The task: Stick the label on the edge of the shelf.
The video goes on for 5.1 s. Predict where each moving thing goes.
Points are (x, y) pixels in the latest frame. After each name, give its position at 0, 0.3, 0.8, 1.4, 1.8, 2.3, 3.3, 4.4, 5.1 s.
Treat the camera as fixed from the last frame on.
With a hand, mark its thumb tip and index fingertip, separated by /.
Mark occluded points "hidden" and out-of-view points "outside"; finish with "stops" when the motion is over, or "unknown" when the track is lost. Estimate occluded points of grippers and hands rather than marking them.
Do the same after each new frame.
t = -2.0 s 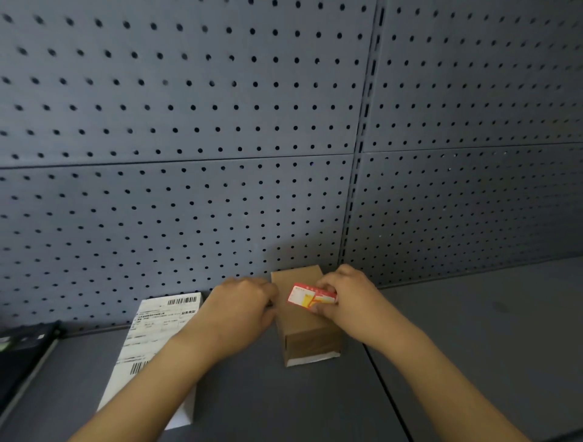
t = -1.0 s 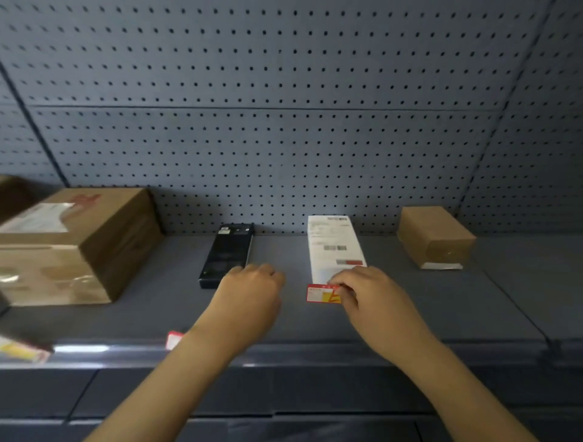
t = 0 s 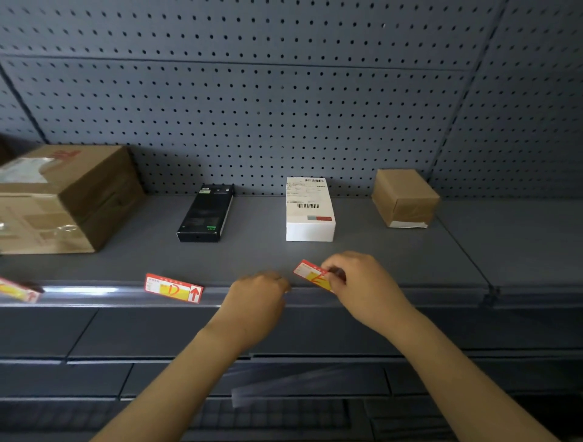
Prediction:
red and yellow label marked E: (315, 275) (310, 270) (303, 282) (304, 286) stops
left hand: (285, 292)/(294, 280) (283, 290)/(291, 282) (275, 302)/(293, 291) (260, 292)/(268, 277) (125, 287)/(136, 270) outside outside outside outside
right hand: (325, 273)/(320, 269) (319, 269)/(315, 264) (306, 277)/(308, 271) (306, 268)/(302, 248) (184, 278)/(179, 260) outside outside outside outside

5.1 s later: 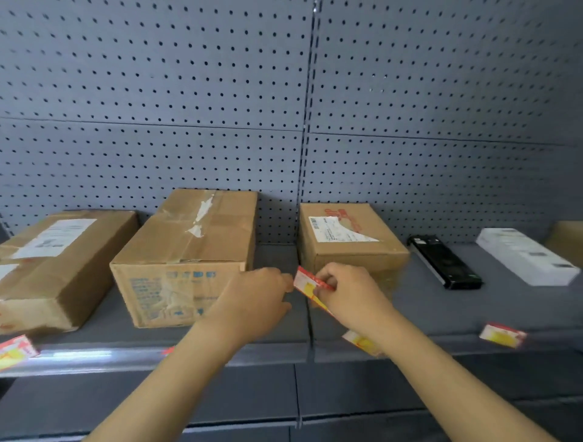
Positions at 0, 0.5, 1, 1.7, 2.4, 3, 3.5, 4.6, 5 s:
red and yellow label marked F: (313, 289) outside outside outside outside outside outside outside outside
left hand: (291, 295)/(295, 280) (521, 337)/(510, 328) outside outside outside outside outside outside outside
right hand: (316, 287)/(311, 284) outside outside outside outside outside outside outside outside

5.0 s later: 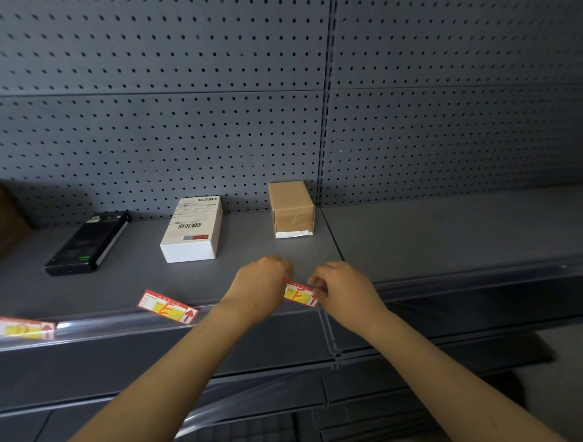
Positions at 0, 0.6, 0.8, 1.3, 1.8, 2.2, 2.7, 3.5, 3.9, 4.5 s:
red and yellow label marked E: (169, 307) (169, 307) (169, 307) (169, 307) (169, 307) (169, 307) (169, 307) (162, 313) (166, 320) (168, 322)
left hand: (281, 282)/(290, 270) (284, 286)/(293, 289) (285, 286)/(295, 290) (284, 290)/(293, 289) (283, 292)/(289, 287) (275, 291)/(285, 288) (278, 298)/(287, 293) (133, 298)/(151, 298) (140, 311)/(156, 309) (135, 324)/(158, 308)
right hand: (313, 286)/(310, 280) (320, 290)/(317, 287) (319, 293)/(317, 292) (323, 294)/(315, 294) (317, 288)/(311, 288) (331, 299)/(324, 296) (323, 292)/(318, 293) (184, 310)/(184, 305) (192, 314)/(189, 319) (193, 310)/(190, 309)

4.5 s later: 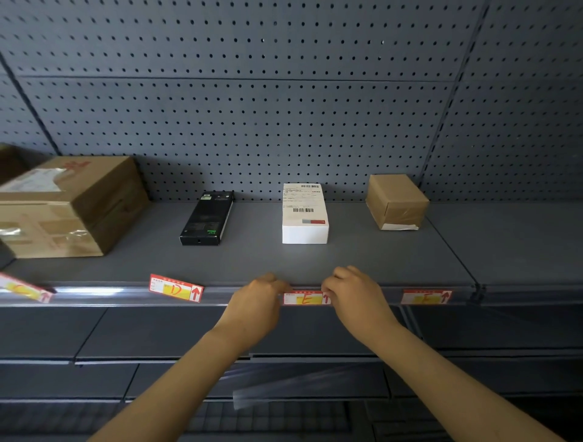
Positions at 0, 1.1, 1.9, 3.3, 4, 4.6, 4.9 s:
red and yellow label marked D: (176, 288) (176, 288) (169, 293) (176, 298) (146, 299) stops
red and yellow label marked C: (24, 288) (24, 288) (24, 288) (24, 288) (24, 288) (27, 293) (38, 296)
left hand: (277, 296)/(293, 284) (258, 290)/(273, 283) (140, 279)/(155, 281) (151, 289)/(168, 284) (79, 293)/(102, 288) outside outside
right hand: (328, 290)/(322, 288) (327, 298)/(316, 295) (183, 291)/(182, 287) (195, 291)/(193, 288) (143, 275)/(139, 272) (17, 294)/(23, 291) (42, 295)/(30, 292)

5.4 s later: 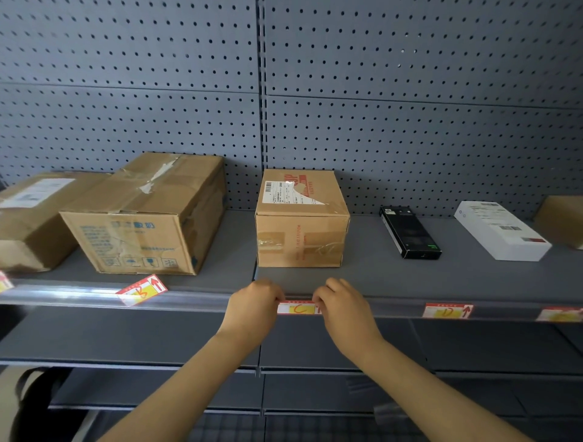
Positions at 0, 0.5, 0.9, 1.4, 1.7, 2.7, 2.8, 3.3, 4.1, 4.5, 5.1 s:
red and yellow label marked C: (299, 308) (299, 307) (298, 307) (315, 308) stops
red and yellow label marked B: (141, 291) (141, 291) (141, 291) (141, 291) (139, 292) (135, 301) (135, 302) (127, 300) (89, 299) stops
left hand: (267, 297)/(282, 297) (266, 299)/(280, 296) (261, 306)/(284, 293) (191, 305)/(208, 295) (100, 294)/(114, 282) (101, 290)/(118, 286) (98, 289)/(115, 286) (95, 292)/(115, 283) (35, 295)/(56, 287) outside outside
right hand: (325, 312)/(315, 306) (322, 314)/(314, 304) (321, 304)/(311, 294) (246, 297)/(235, 297) (150, 284)/(143, 270) (159, 302)/(149, 300) (159, 301)/(150, 300) (156, 299)/(148, 296) (106, 286)/(96, 286) outside outside

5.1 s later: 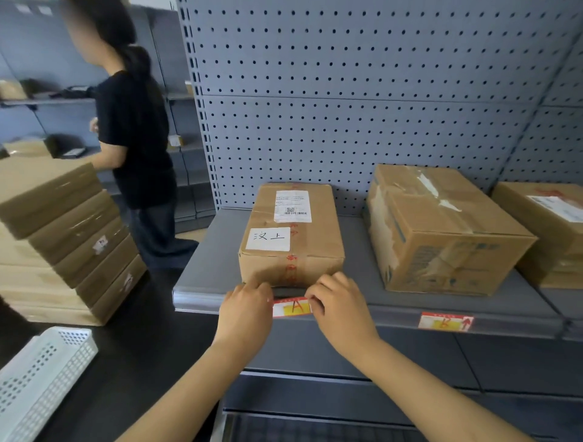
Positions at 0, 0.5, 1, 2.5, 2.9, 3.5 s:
left hand: (268, 295)/(270, 297) (267, 302)/(270, 297) (261, 316)/(264, 314) (267, 301)/(273, 298) (263, 302)/(273, 291) (282, 276)/(293, 260)
right hand: (311, 300)/(307, 302) (310, 309)/(308, 310) (309, 314)/(306, 313) (309, 310)/(304, 305) (310, 319)/(304, 306) (361, 273)/(348, 261)

